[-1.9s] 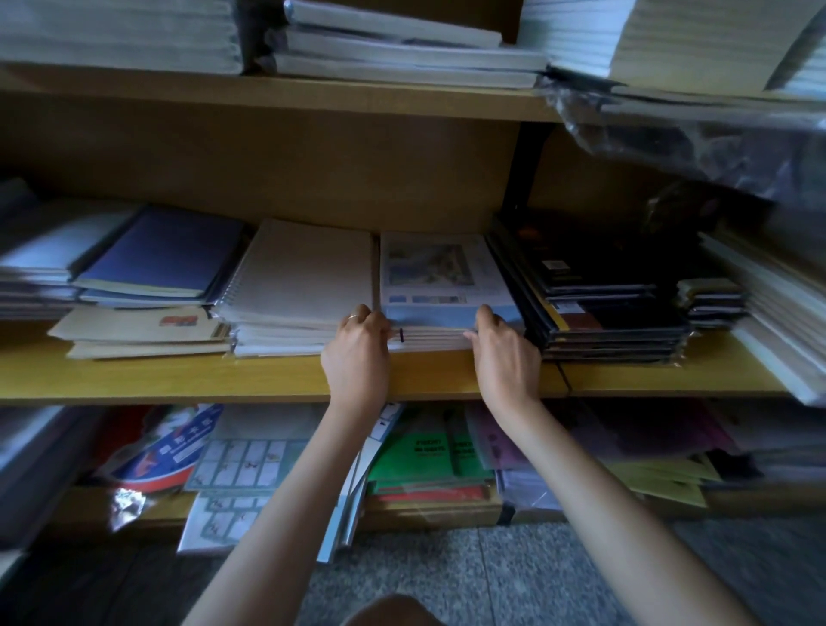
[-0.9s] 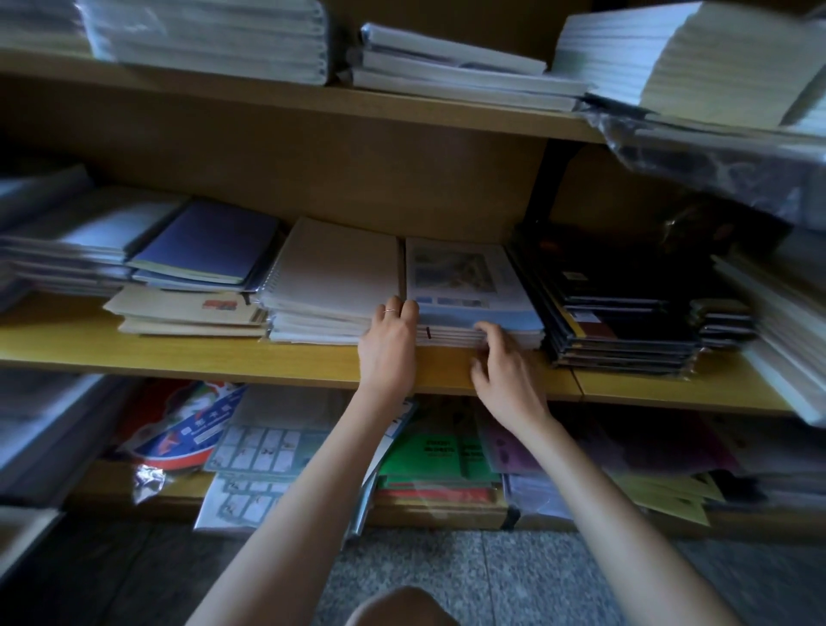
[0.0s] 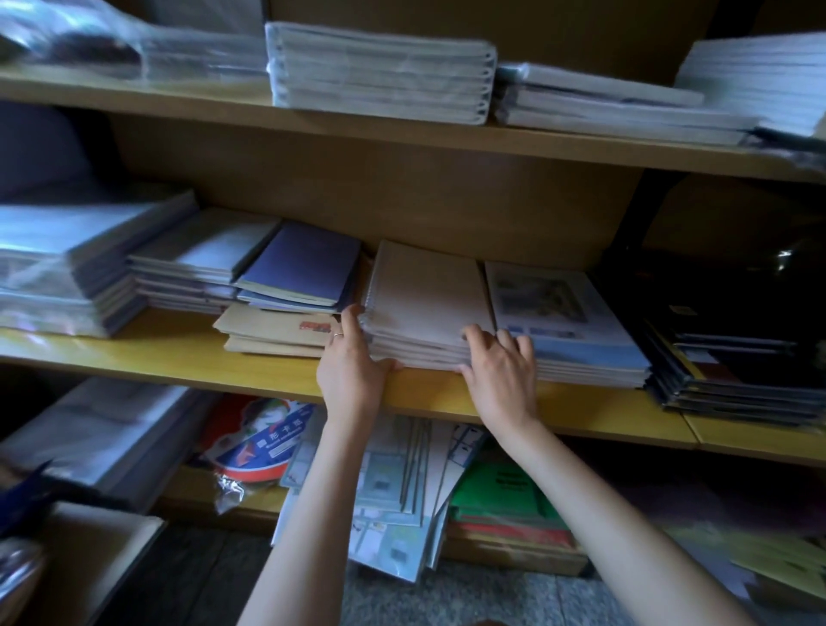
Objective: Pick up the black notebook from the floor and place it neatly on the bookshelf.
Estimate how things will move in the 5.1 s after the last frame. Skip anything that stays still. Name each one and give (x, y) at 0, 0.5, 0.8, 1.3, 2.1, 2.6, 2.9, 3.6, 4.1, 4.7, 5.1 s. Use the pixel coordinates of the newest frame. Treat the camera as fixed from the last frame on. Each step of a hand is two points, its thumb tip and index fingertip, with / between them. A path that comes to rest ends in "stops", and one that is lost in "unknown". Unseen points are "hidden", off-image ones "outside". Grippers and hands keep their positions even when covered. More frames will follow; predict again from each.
left hand: (402, 362)/(357, 310) (399, 342)/(360, 316) (390, 337)/(362, 307) (373, 340)/(364, 326) (379, 333)/(361, 319) (364, 328)/(358, 315) (372, 316)/(360, 322) (385, 337)/(360, 311) (335, 351)/(302, 303) (253, 340)/(221, 317) (251, 330)/(225, 316)
right hand: (460, 371)/(471, 337) (463, 363)/(477, 348) (466, 355)/(479, 349) (459, 358)/(484, 345) (497, 398)/(503, 360) (475, 397)/(489, 366) (470, 401)/(482, 370) (467, 370)/(460, 338) (439, 381)/(429, 335) (336, 365)/(345, 341) (336, 355)/(343, 338)

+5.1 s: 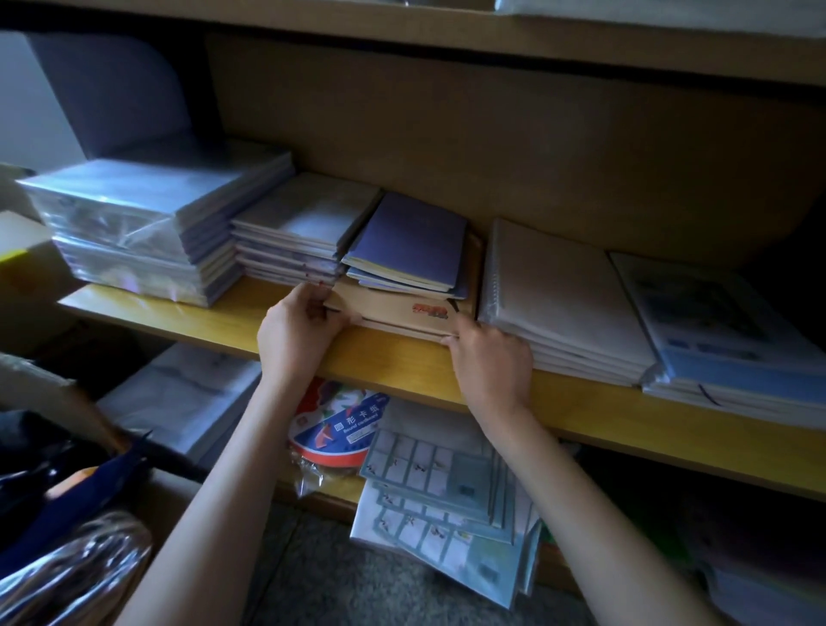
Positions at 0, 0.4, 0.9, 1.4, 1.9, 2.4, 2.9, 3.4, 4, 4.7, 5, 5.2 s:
stack of brown kraft notebooks: (398, 310) (398, 310) (402, 308) (398, 287) stops
stack of small purple notebooks: (408, 244) (408, 244) (408, 244) (414, 245) (418, 245) (418, 243) (409, 242) (412, 240) (416, 242) (421, 240) stops
left hand: (358, 313)/(330, 295) (353, 301)/(336, 287) (354, 309)/(334, 284) (367, 310)/(346, 255) (359, 308)/(361, 255) (356, 308)/(329, 255) (356, 316)/(334, 258) (370, 319)/(348, 258) (360, 316)/(338, 260) (372, 281)/(346, 261) (382, 304)/(385, 235) (416, 280)/(432, 245)
right hand: (447, 349)/(459, 332) (450, 338)/(456, 329) (444, 350)/(458, 340) (420, 324)/(473, 283) (416, 322)/(462, 289) (418, 310)/(473, 281) (411, 300)/(460, 275) (408, 310)/(430, 252) (404, 342)/(452, 276) (419, 293)/(475, 270) (415, 329)/(433, 274) (450, 347)/(437, 351)

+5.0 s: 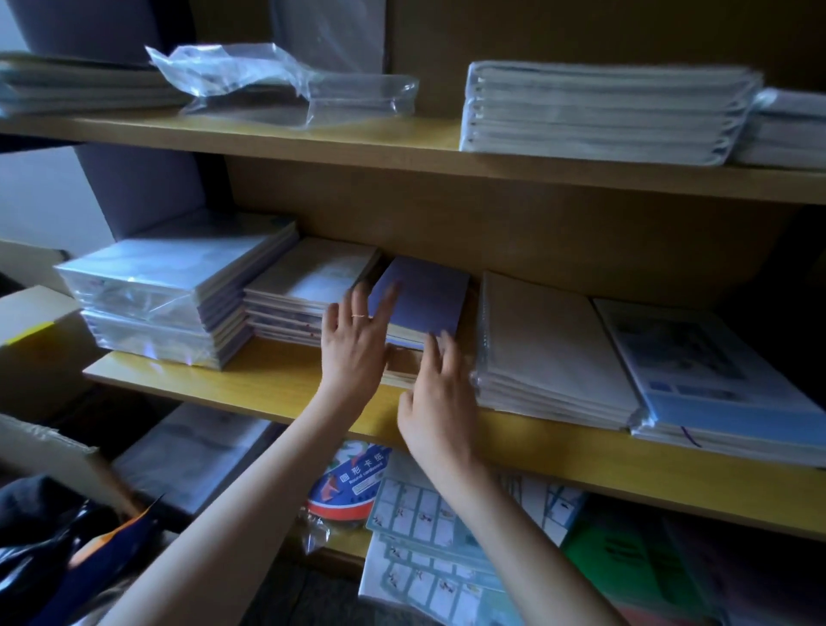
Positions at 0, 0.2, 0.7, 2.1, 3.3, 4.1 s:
left hand: (383, 360)/(383, 297) (413, 336)/(426, 303) (367, 326)/(369, 293) (321, 331)/(316, 315) (345, 291)/(333, 301) (344, 328)/(303, 277)
right hand: (413, 385)/(428, 333) (447, 400)/(435, 404) (439, 393)/(432, 362) (401, 361)/(405, 333) (397, 375)/(383, 364) (401, 365)/(384, 365)

